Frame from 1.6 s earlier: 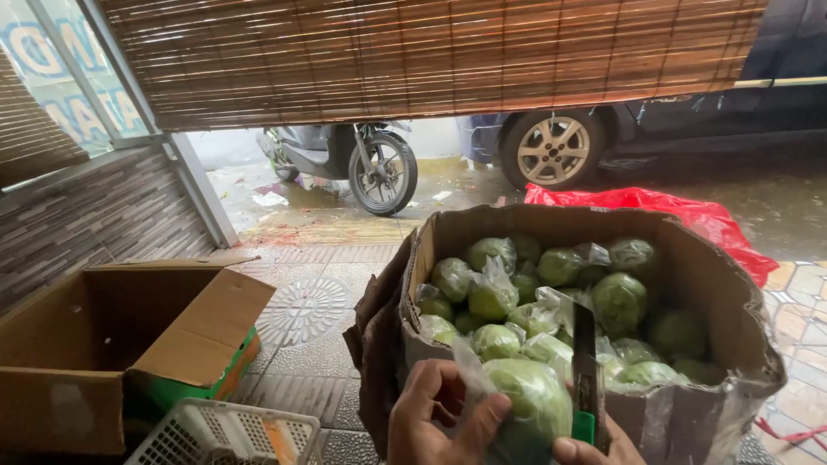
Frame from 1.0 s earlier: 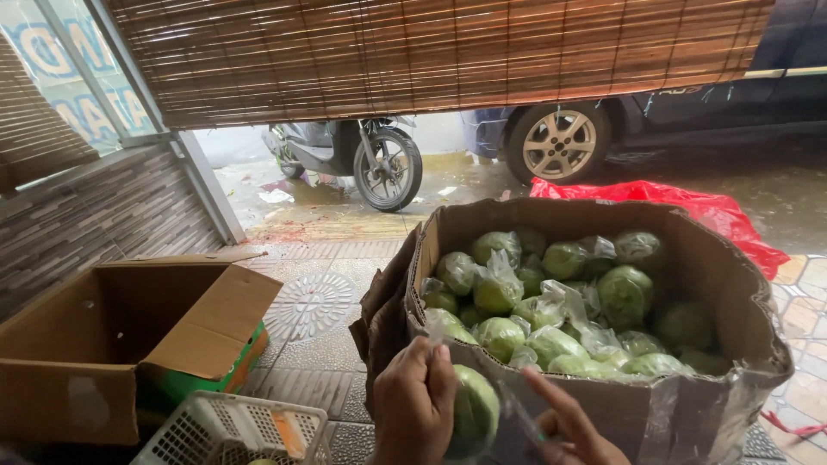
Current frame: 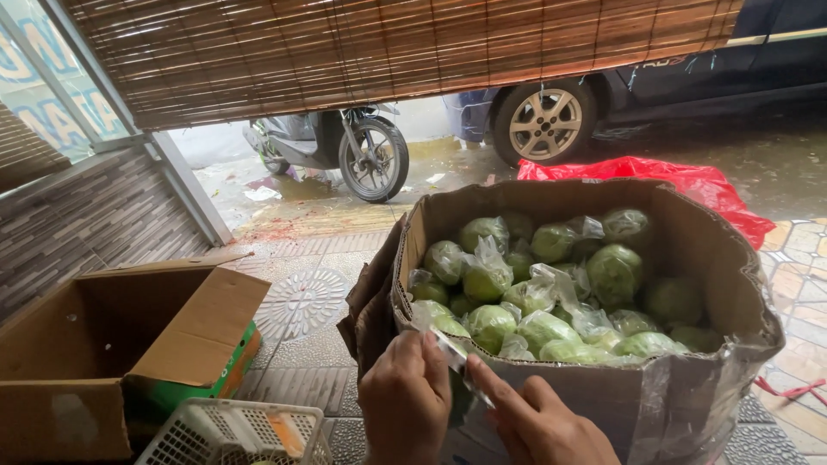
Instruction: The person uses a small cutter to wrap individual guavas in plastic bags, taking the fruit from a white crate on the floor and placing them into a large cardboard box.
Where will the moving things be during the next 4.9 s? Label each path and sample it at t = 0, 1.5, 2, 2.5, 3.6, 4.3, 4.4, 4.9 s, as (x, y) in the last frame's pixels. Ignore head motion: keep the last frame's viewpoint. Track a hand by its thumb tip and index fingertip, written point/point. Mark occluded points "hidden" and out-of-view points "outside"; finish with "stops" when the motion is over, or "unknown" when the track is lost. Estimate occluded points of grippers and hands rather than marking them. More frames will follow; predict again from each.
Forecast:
green-handled utility cutter: (476, 381) (498, 421) (499, 437) (477, 410) (510, 312) (526, 365) (543, 360) (549, 339)
green guava in clear plastic bag: (455, 394) (461, 430) (410, 375) (417, 380) (477, 418) (470, 393) (477, 383) (486, 382)
left hand: (450, 357)/(441, 370) (448, 345)/(447, 380) (356, 309)/(376, 342) (393, 336)/(391, 367) (454, 375)/(447, 418) (485, 402)/(425, 388) (503, 420)/(442, 358) (412, 386)/(428, 369)
right hand: (513, 418)/(483, 344) (468, 451)/(503, 453) outside/(462, 414) (491, 444)/(476, 353) (514, 354)/(516, 291) (473, 439)/(492, 323) (483, 430)/(516, 311) (486, 423)/(515, 317)

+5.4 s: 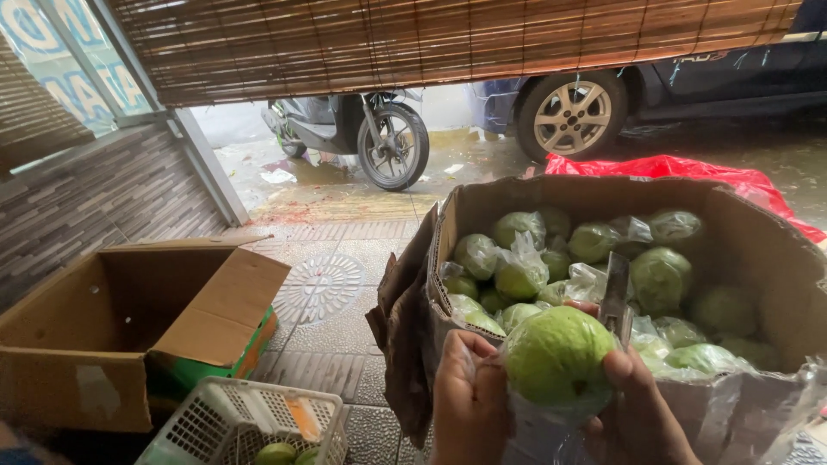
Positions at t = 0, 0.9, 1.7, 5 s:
green-handled utility cutter: (614, 323) (587, 397) (547, 397) hidden
green guava in clear plastic bag: (558, 359) (518, 393) (488, 398) hidden
left hand: (493, 359)/(491, 364) (535, 395)/(520, 361) (514, 385)/(481, 375) (344, 292)/(326, 272)
right hand: (607, 356)/(567, 312) (531, 430)/(551, 358) (533, 419)/(535, 381) unknown

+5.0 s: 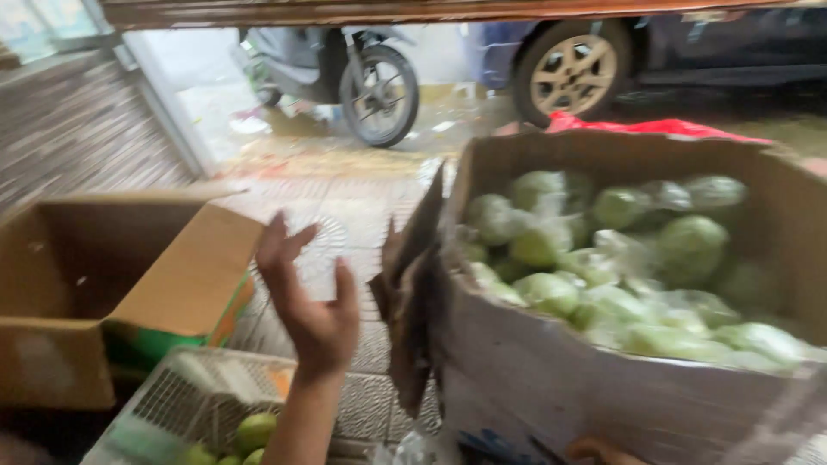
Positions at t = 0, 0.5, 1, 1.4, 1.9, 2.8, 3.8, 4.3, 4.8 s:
green-handled utility cutter: hidden hidden (738, 417) (680, 403) (563, 448) (575, 358) (591, 425) (684, 346) (598, 397)
green guava in clear plastic bag: (588, 269) (583, 261) (604, 235) (601, 347) (504, 431) (515, 397) (531, 405) (558, 411) (571, 424)
left hand: (336, 258)/(314, 233) (599, 275)/(590, 235) (586, 200)/(581, 205) (552, 241)/(522, 288) (481, 334)/(464, 357) (456, 305)/(474, 343) (453, 288)/(473, 312) (503, 279)/(509, 335) (535, 304)/(542, 355)

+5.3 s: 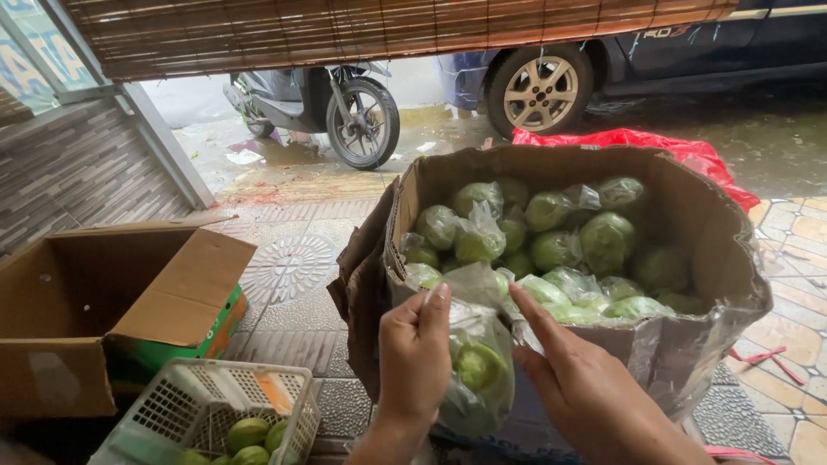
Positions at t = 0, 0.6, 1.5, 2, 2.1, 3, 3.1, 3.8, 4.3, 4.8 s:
green-handled utility cutter: (523, 332) (529, 339) (526, 339) (511, 334) (507, 339) (505, 363) (506, 374) (528, 328) (495, 362) (554, 305)
green guava in clear plastic bag: (476, 372) (492, 371) (479, 351) (467, 368) (464, 379) (446, 364) (445, 368) (457, 398) (446, 383) (470, 380)
left hand: (444, 288)/(440, 339) (440, 287)/(446, 347) (401, 282)/(414, 319) (431, 295)/(443, 323) (434, 298)/(432, 344) (460, 361)/(455, 352) (472, 372)/(443, 358) (437, 424)/(456, 343) (463, 394)/(432, 332) (434, 393)/(470, 356)
right hand: (521, 353)/(513, 283) (496, 349)/(529, 365) (491, 357)/(491, 318) (494, 389)/(467, 328) (493, 406)/(458, 337) (476, 382)/(487, 356) (490, 373)/(494, 370) (499, 337)/(510, 350) (482, 365)/(484, 353) (521, 318)/(528, 319)

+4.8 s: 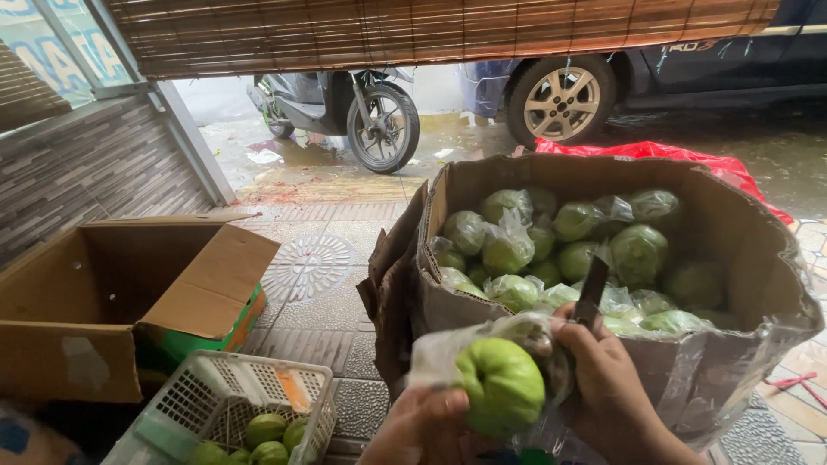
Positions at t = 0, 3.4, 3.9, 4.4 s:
green-handled utility cutter: (584, 314) hidden (609, 396) (529, 438)
green guava in clear plastic bag: (508, 251) (511, 258) (514, 235) (439, 409)
left hand: (467, 396)/(499, 361) (518, 267)/(518, 232) (478, 175)/(480, 192) (398, 326)/(405, 357)

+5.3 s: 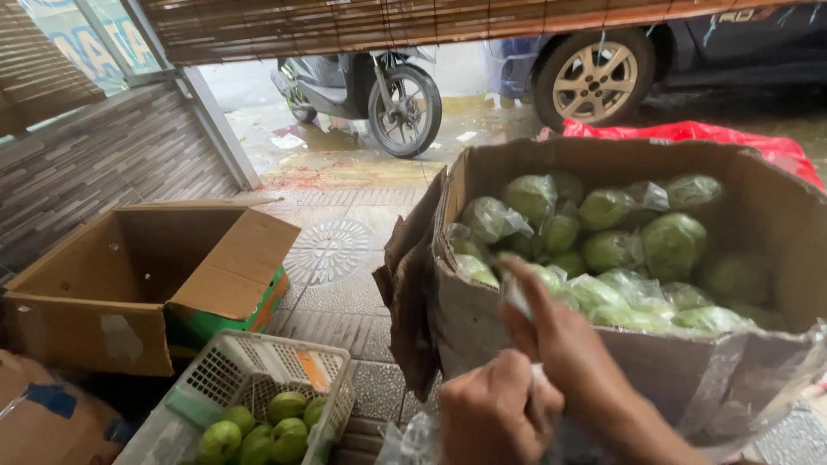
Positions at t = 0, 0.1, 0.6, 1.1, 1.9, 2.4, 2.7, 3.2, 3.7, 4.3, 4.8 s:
green-handled utility cutter: (514, 294) (517, 287) (527, 363) (530, 380) (573, 321) (556, 363) (520, 372) (514, 338) (570, 372) (529, 339) (508, 341)
green guava in clear plastic bag: (461, 389) (463, 390) (474, 394) (475, 368) (504, 396) (480, 385) (461, 377) (524, 395) (413, 369) (486, 376) (468, 381)
left hand: (525, 369)/(514, 380) (534, 369)/(520, 378) (444, 313)/(447, 341) (418, 306)/(430, 316) (526, 351)/(509, 321) (470, 323)/(468, 334) (454, 310)/(446, 319) (507, 363)/(505, 360) (399, 299)/(395, 330) (408, 303)/(428, 329) (410, 297)/(421, 321)
right hand: (505, 319)/(502, 268) (511, 307)/(510, 264) (491, 381)/(476, 365) (491, 399)/(521, 408) (542, 337)/(545, 348) (524, 376)/(520, 338) (537, 396)/(499, 353) (538, 379)/(516, 312) (531, 371)/(528, 356) (500, 362)/(492, 338) (491, 395)/(472, 334)

